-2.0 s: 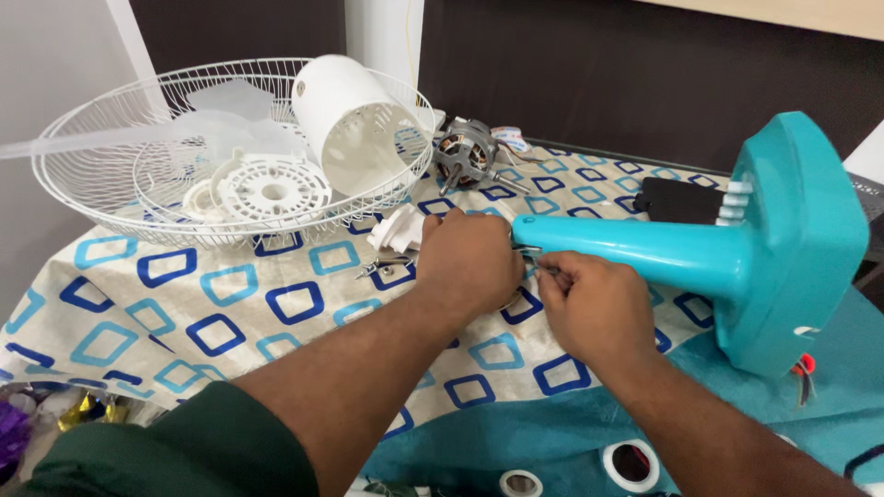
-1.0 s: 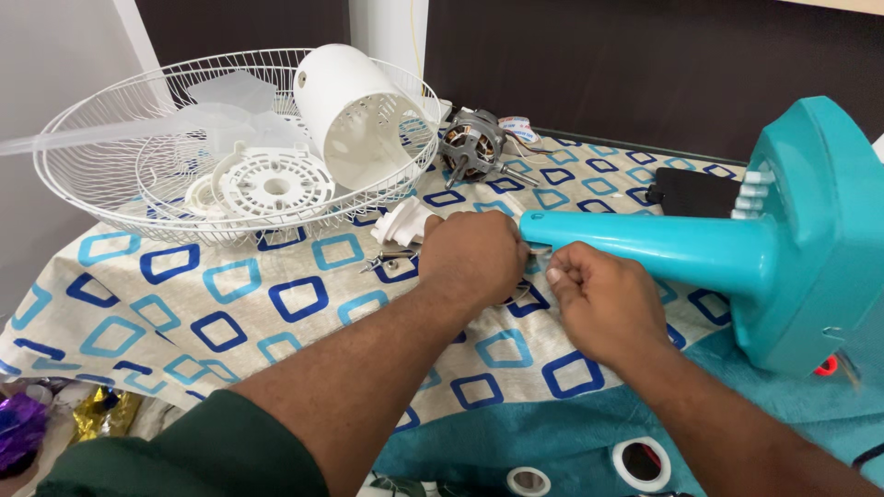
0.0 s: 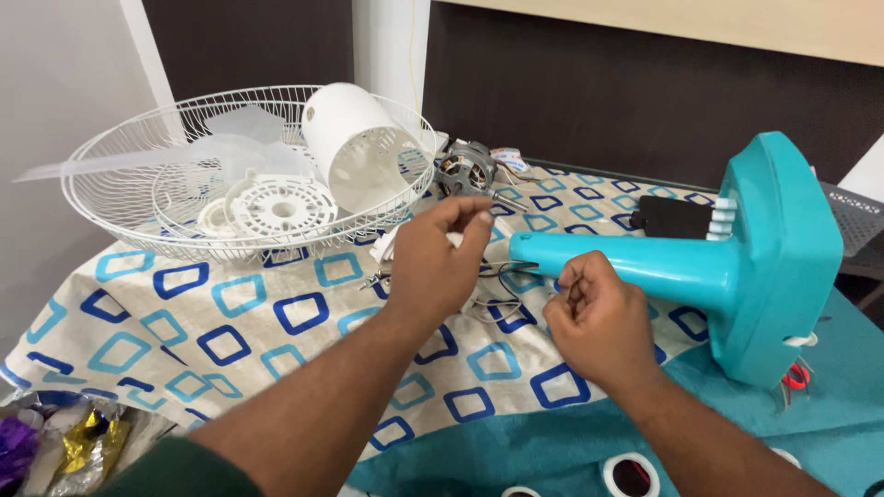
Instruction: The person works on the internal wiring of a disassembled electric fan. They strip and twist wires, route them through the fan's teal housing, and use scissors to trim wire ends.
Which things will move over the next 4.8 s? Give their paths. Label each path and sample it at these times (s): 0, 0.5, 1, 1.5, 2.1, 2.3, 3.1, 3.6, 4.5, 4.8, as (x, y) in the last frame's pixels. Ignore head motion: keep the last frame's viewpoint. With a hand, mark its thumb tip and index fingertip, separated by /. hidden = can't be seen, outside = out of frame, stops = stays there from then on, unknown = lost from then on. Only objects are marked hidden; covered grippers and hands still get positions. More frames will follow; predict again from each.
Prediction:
scrap of clear tape: (531, 296) (528, 305) (478, 302) (569, 136) hidden hidden hidden hidden hidden hidden
left hand: (486, 217)/(487, 202) (539, 334)/(532, 315) (479, 318)/(476, 305) (528, 188)/(512, 166) (515, 317)/(506, 307) (512, 318)/(506, 313) (514, 299)/(509, 297) (510, 298)/(508, 301) (505, 332)/(493, 335) (510, 321)/(501, 324)
right hand: (554, 298)/(565, 289) (528, 310)/(533, 311) (555, 278)/(536, 303) (565, 264)/(541, 298) (536, 309)/(528, 291) (527, 297)/(521, 290) (529, 291)/(530, 304) (533, 290)/(534, 304) (525, 312)/(531, 327) (534, 297)/(530, 312)

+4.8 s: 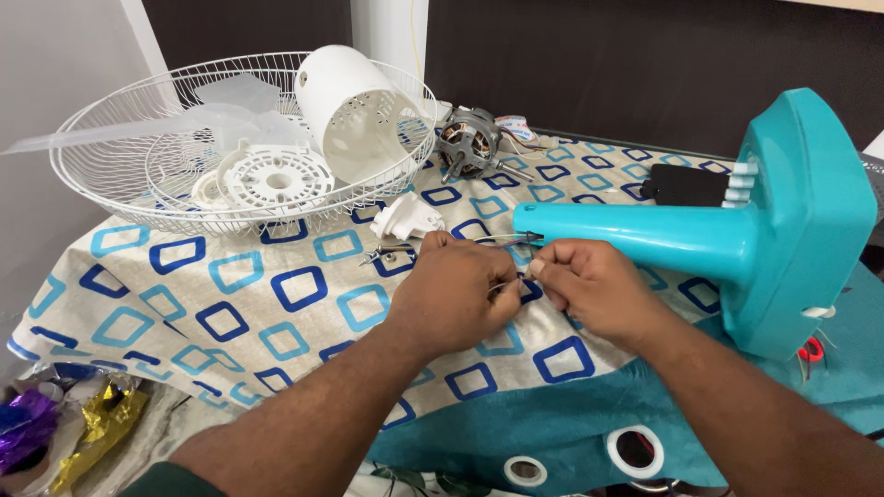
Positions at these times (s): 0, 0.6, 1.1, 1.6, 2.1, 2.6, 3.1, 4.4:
white cylindrical capacitor: hidden hidden hidden (481, 317) (489, 314) hidden hidden (530, 383)
bunch of thin fan wires: (511, 242) (511, 241) (508, 240) (513, 240) (529, 238) (492, 240) stops
left hand: (511, 294)/(502, 298) (516, 290)/(504, 293) (497, 281)/(484, 285) (492, 246)/(491, 250) (503, 230)/(522, 253) (553, 277)/(561, 309) (568, 288)/(557, 321) (576, 306)/(583, 333)
right hand: (537, 270)/(533, 286) (528, 274)/(527, 287) (545, 271)/(543, 281) (521, 297)/(503, 272) (533, 281)/(532, 260) (558, 278)/(545, 271) (581, 280)/(563, 303) (657, 306)/(647, 305)

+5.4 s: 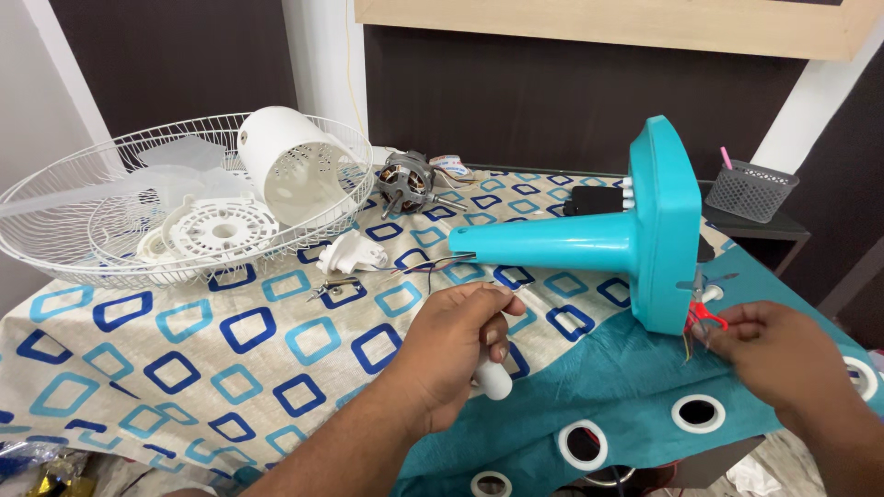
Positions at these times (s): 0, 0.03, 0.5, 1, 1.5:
red-handled scissors: (700, 309) (700, 310) (812, 248) (537, 300) (520, 315)
white cylindrical capacitor: (493, 380) (493, 379) (496, 382) (496, 389) (481, 395)
left hand: (504, 292)/(517, 315) (504, 292)/(517, 315) (508, 292)/(520, 313) (523, 297)/(539, 312) (510, 302)/(528, 316)
right hand: (704, 337)/(722, 333) (707, 334)/(724, 332) (792, 269)/(818, 266) (569, 341)/(568, 320) (543, 325)/(519, 317)

